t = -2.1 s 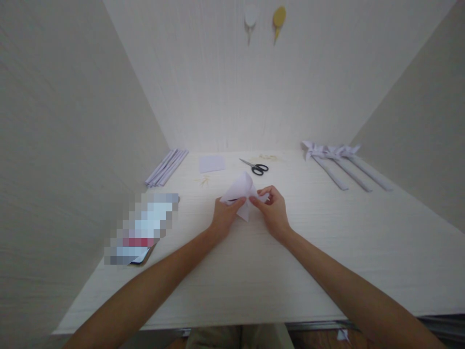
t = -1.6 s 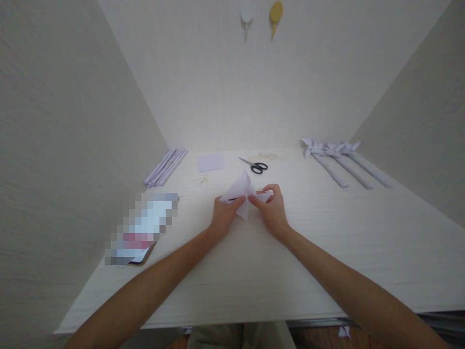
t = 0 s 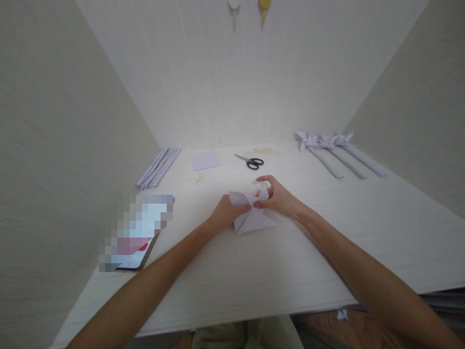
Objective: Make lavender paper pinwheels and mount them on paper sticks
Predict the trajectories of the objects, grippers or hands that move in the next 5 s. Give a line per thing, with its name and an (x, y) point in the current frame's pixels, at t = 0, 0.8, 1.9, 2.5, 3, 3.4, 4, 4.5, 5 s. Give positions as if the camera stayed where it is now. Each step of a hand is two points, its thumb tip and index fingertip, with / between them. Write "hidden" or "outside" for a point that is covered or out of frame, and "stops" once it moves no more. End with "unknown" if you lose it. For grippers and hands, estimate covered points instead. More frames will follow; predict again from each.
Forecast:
lavender paper pinwheel: (251, 209) (238, 194) stops
left hand: (251, 207)/(251, 204) (239, 192)/(237, 192) (241, 194)/(240, 197) stops
right hand: (253, 204)/(257, 181) (251, 209)/(246, 211) (247, 198)/(246, 202) (249, 195)/(248, 196) (250, 195)/(248, 195) (250, 194)/(248, 195) (250, 194)/(248, 198) (249, 195)/(248, 198) (247, 194)/(257, 181)

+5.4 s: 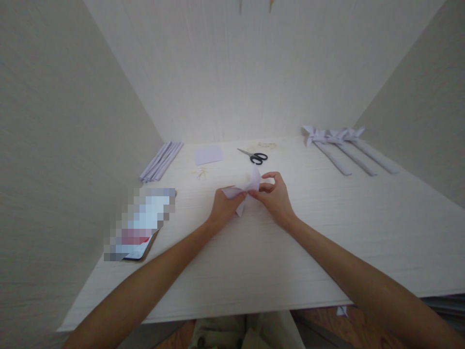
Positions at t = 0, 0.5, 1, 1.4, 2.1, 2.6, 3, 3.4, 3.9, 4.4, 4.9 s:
lavender paper pinwheel: (245, 190) (252, 197) (256, 211) (255, 212) (255, 210) (241, 188) (242, 186) stops
left hand: (246, 192)/(246, 192) (251, 198)/(251, 196) (258, 212)/(249, 217) (258, 212)/(245, 216) (255, 211)/(245, 216) (241, 187)/(238, 193) (243, 188)/(237, 196) (244, 188)/(243, 196) (244, 191)/(241, 199) stops
right hand: (249, 191)/(264, 178) (257, 197)/(268, 179) (261, 213)/(263, 190) (261, 212)/(263, 189) (260, 211)/(261, 189) (248, 209)/(245, 204) (247, 203)/(244, 208) (249, 191)/(250, 199) (249, 191)/(249, 196) (252, 193)/(254, 199) (252, 193)/(254, 198)

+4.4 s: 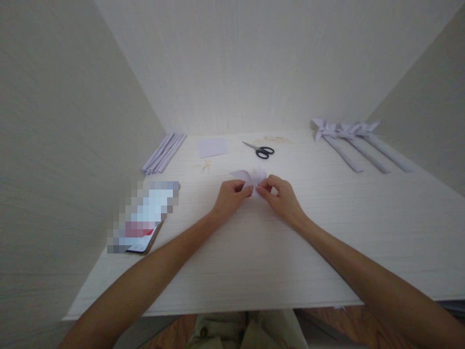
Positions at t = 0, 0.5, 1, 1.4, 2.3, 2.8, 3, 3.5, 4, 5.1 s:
left hand: (252, 187)/(247, 196) (252, 187)/(248, 196) (253, 188)/(248, 197) (254, 189)/(249, 197) (253, 189)/(249, 196) (254, 188)/(251, 195) (253, 187)/(250, 195) (254, 190)/(254, 197) (254, 187)/(255, 189) (255, 187)/(256, 190)
right hand: (259, 188)/(261, 194) (258, 188)/(261, 194) (258, 188)/(261, 194) (259, 189)/(261, 195) (258, 189)/(261, 195) (259, 187)/(262, 195) (258, 188)/(261, 194) (259, 189)/(267, 166) (258, 187)/(270, 169) (259, 189)/(270, 171)

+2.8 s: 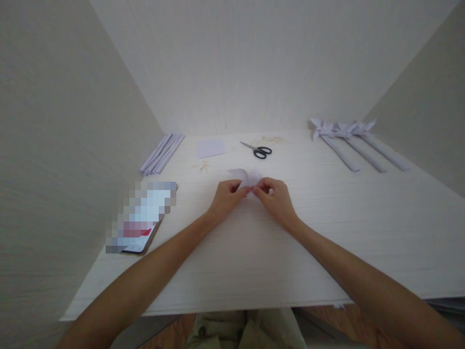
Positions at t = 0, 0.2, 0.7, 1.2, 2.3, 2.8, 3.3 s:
right hand: (255, 188)/(258, 195) (254, 188)/(257, 195) (255, 189)/(264, 167) (254, 188)/(266, 169) stops

